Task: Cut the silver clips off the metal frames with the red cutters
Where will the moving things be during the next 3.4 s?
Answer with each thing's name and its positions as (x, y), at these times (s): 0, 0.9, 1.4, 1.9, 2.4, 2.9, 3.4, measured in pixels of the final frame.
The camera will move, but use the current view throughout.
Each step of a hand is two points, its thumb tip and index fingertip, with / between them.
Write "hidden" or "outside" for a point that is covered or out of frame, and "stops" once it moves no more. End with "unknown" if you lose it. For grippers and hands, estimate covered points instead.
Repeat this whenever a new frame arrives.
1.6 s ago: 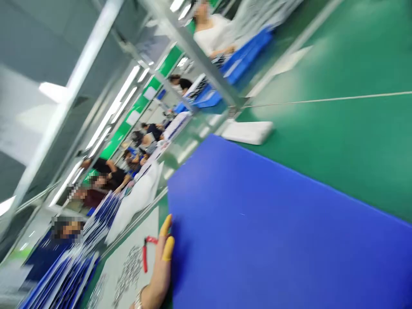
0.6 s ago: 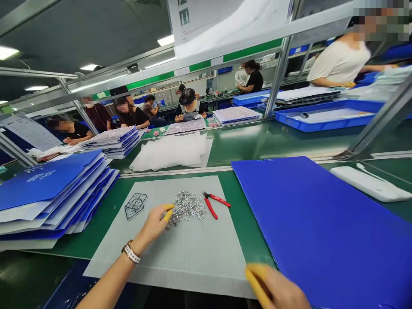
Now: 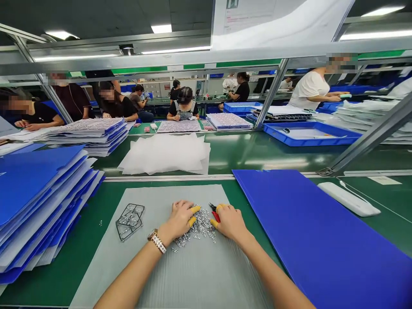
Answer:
red cutters: (215, 213) (212, 213) (218, 216) (225, 219) (232, 223) stops
left hand: (192, 216)/(200, 208) (181, 218)/(184, 219) unknown
right hand: (213, 218)/(218, 213) (222, 219)/(222, 217) unknown

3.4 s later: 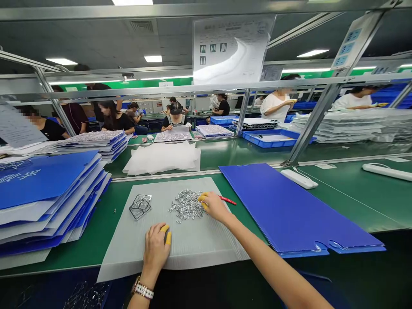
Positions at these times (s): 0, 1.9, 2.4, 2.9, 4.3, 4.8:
red cutters: (226, 200) hidden (217, 199) (221, 205) (228, 201) (228, 200)
silver metal frame with clips: (140, 208) (140, 208) (140, 208) (142, 208) (159, 210) (153, 213)
left hand: (167, 234)/(169, 228) (59, 178)/(66, 176) (134, 205)/(137, 205) (142, 199)/(141, 204) (158, 204)/(161, 202) (146, 206)/(155, 204)

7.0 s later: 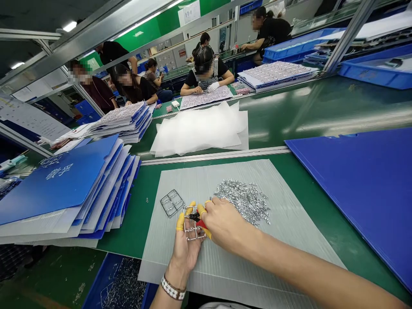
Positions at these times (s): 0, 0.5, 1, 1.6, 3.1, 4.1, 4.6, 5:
red cutters: (200, 221) (199, 233) (197, 233) (211, 218) (209, 231) (218, 219) (215, 200) (209, 198)
left hand: (183, 213)/(193, 206) (182, 211)/(189, 201) (183, 211)/(191, 202) (183, 211)/(196, 205) (182, 212)/(194, 206) (177, 215)/(182, 202) (171, 209)/(182, 195) (181, 205)/(195, 195)
right hand: (206, 224)/(206, 218) (204, 236)/(205, 228) (211, 240)/(207, 233) (214, 219)/(216, 213) (215, 233)/(217, 229) (212, 227)/(211, 220) (209, 210)/(211, 206) (208, 206)/(207, 203)

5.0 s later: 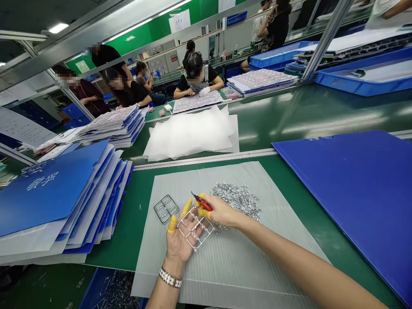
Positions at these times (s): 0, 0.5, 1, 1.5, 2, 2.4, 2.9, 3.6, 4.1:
red cutters: (202, 203) (204, 218) (199, 227) (199, 227) (195, 238) (192, 239) (193, 240) (188, 222) (190, 223)
silver metal frame with clips: (195, 227) (179, 227) (180, 228) (182, 229) (176, 226) (177, 228) (180, 228) (180, 233) (181, 233)
left hand: (174, 212)/(189, 200) (164, 215)/(178, 205) (165, 220)/(178, 206) (170, 221)/(180, 207) (160, 219)/(173, 205) (164, 221)/(175, 208) (165, 222)/(176, 209) (165, 222)/(179, 209) (167, 222)/(181, 210)
right hand: (201, 211)/(200, 208) (203, 221)/(204, 212) (199, 232)/(203, 223) (200, 230)/(204, 223) (196, 240)/(201, 231) (195, 244)/(199, 233) (198, 245)/(200, 239) (191, 225)/(194, 218) (192, 225)/(195, 220)

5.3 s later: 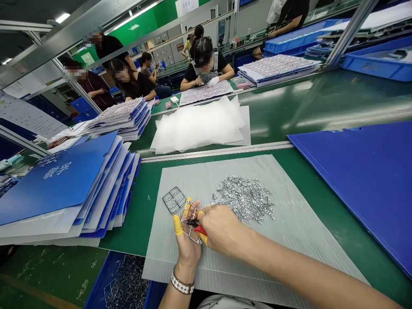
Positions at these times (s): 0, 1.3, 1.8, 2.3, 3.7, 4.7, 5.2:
red cutters: (198, 227) hidden hidden (211, 228) (212, 208) (210, 204) (209, 205)
silver metal frame with clips: (192, 223) (142, 219) (102, 299) hidden hidden hidden hidden
left hand: (174, 213)/(190, 202) (149, 220)/(139, 205) (68, 308)/(98, 273) (114, 265)/(112, 260) (194, 213)/(193, 213) (201, 216)/(199, 214) (199, 213)/(195, 210)

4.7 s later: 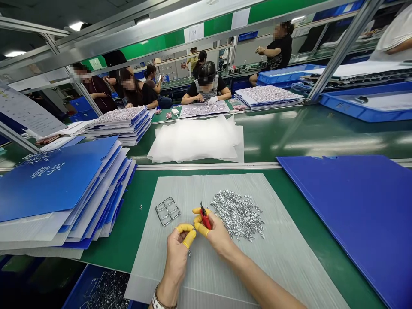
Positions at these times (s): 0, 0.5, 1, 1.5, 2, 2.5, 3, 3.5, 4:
red cutters: (205, 218) (203, 218) (202, 219) (210, 229) (211, 232) (211, 233) (211, 234) (211, 216) (210, 222)
right hand: (195, 224)/(194, 212) (194, 225)/(193, 211) (194, 224)/(192, 213) (213, 231)/(213, 231) (216, 233)/(214, 232) (216, 235)/(213, 233) (218, 236)/(216, 236) (204, 226)/(205, 221) (204, 229)/(202, 224)

